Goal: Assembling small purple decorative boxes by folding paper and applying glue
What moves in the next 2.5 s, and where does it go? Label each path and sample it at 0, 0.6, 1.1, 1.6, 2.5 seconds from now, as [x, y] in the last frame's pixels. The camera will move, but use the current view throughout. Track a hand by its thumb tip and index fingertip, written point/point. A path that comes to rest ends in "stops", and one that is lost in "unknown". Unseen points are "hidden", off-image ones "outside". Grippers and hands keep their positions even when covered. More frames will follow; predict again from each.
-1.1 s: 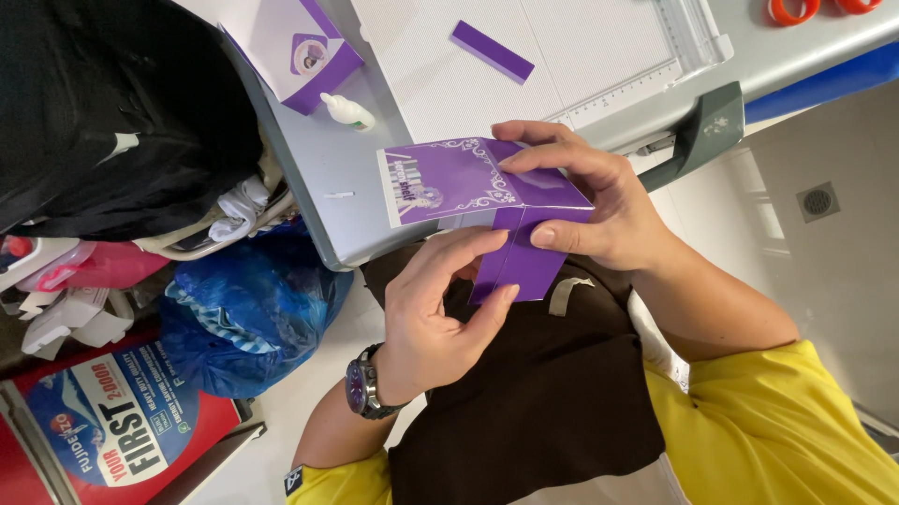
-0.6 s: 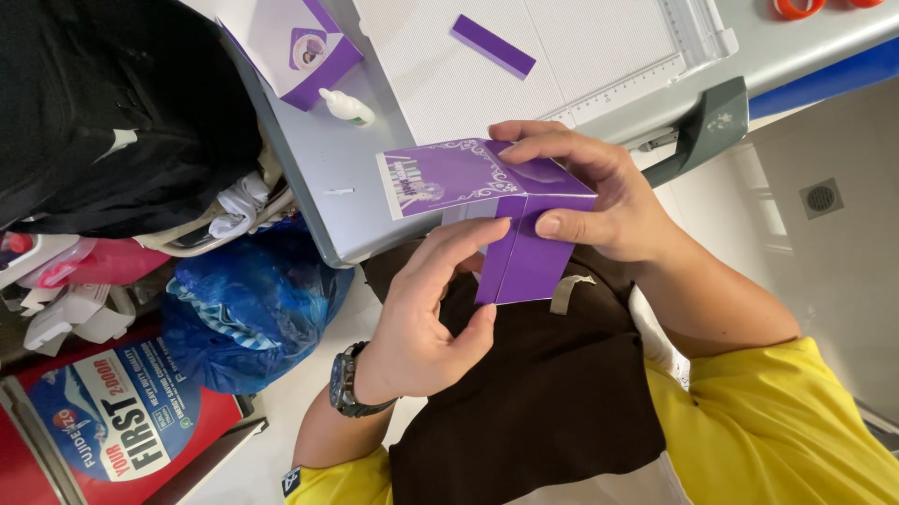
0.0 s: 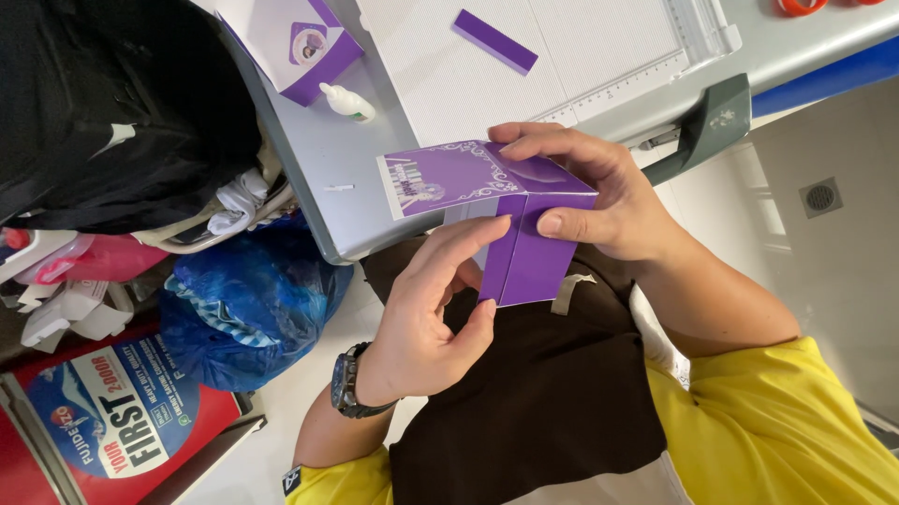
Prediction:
right hand: [543, 224]/[513, 155] [543, 223]/[514, 154] [539, 224]/[517, 147] [531, 224]/[520, 142] [520, 234]/[517, 139]

